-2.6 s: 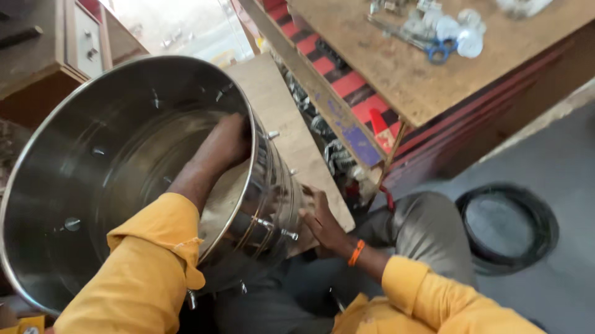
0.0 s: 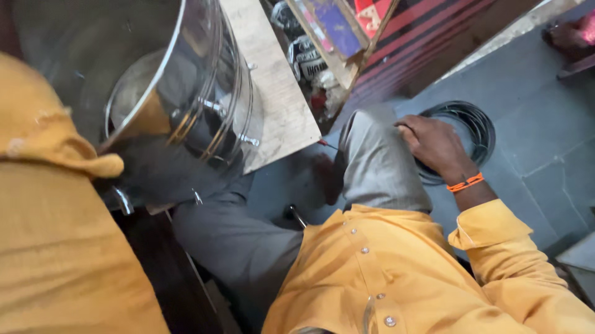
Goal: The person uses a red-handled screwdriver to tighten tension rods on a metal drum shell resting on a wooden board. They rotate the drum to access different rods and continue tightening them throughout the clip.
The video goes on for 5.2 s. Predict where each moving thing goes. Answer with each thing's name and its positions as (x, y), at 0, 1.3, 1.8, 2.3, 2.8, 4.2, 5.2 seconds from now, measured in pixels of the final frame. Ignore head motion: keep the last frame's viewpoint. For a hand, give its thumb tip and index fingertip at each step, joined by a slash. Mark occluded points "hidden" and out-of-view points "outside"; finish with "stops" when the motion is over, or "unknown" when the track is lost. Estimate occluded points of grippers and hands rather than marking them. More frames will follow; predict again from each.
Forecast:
red-handled screwdriver: (326, 144) (326, 144) (364, 167) outside hidden hidden hidden
left hand: (154, 29)/(141, 3) (172, 91)/(168, 95) unknown
right hand: (399, 131)/(396, 125) (367, 173)/(369, 166) (359, 173)/(361, 168) (362, 175)/(361, 173) (375, 177)/(371, 181) (349, 121)/(360, 99) (288, 125)/(282, 114)

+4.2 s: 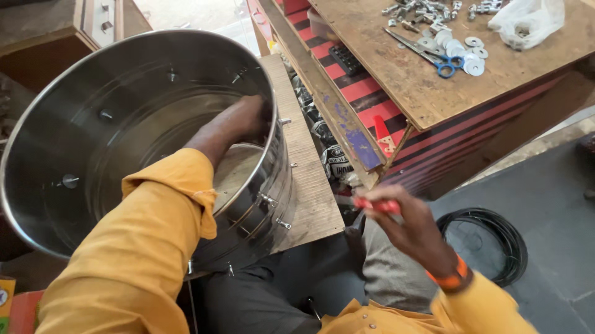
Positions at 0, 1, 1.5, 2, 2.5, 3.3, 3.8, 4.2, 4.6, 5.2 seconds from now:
left hand: (273, 129)/(273, 127) (265, 131)/(263, 129) (266, 133)/(264, 127) (266, 134)/(257, 128) (258, 130)/(254, 126) (285, 121)/(277, 127) (276, 118)/(274, 124) (277, 117)/(272, 128) (269, 113)/(267, 123) (273, 103)/(267, 112)
right hand: (366, 212)/(374, 196) (315, 210)/(310, 203) (306, 203)/(302, 194) (264, 128)/(273, 105) (239, 38)/(246, 43) (250, 56)/(245, 63) (277, 81)/(264, 75) (273, 91)/(264, 75) (286, 141)/(279, 127) (299, 177)/(306, 166)

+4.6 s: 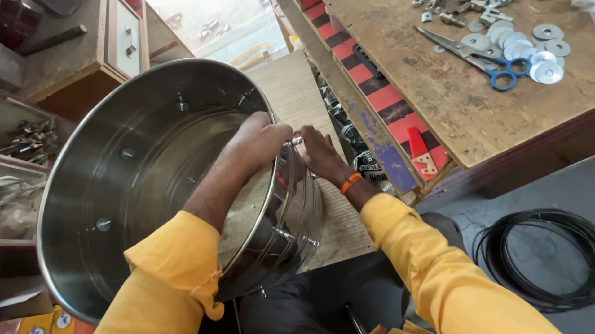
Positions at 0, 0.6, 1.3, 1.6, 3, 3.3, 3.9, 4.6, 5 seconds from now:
left hand: (285, 132)/(284, 140) (290, 119)/(283, 128) (196, 242)/(172, 204) (180, 304)/(149, 280) (201, 230)/(194, 236) (258, 195)/(257, 175) (274, 173)/(272, 163) (271, 177)/(268, 173) (277, 186)/(270, 171)
right hand: (307, 150)/(299, 136) (319, 193)/(327, 181) (361, 234)/(367, 231) (380, 260)/(384, 254) (418, 266)/(423, 250) (398, 260)/(417, 220) (302, 217)/(311, 189) (305, 133)/(297, 133) (316, 213)/(319, 203)

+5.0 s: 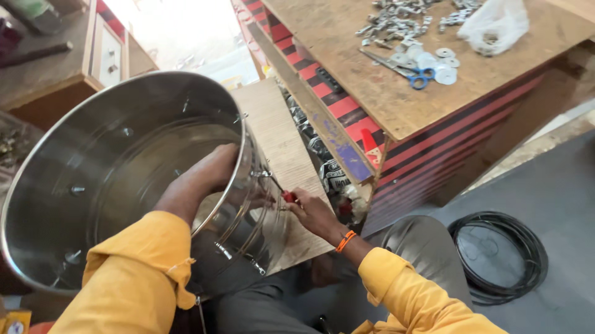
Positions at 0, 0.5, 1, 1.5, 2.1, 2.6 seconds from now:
left hand: (252, 174)/(247, 163) (258, 158)/(257, 147) (251, 162)/(249, 155) (256, 158)/(252, 153) (256, 161)/(249, 156) (254, 165)/(252, 158)
right hand: (287, 204)/(291, 197) (285, 189)/(290, 182) (288, 214)/(297, 200) (262, 177)/(265, 160) (292, 170)/(289, 177) (261, 206)/(265, 178)

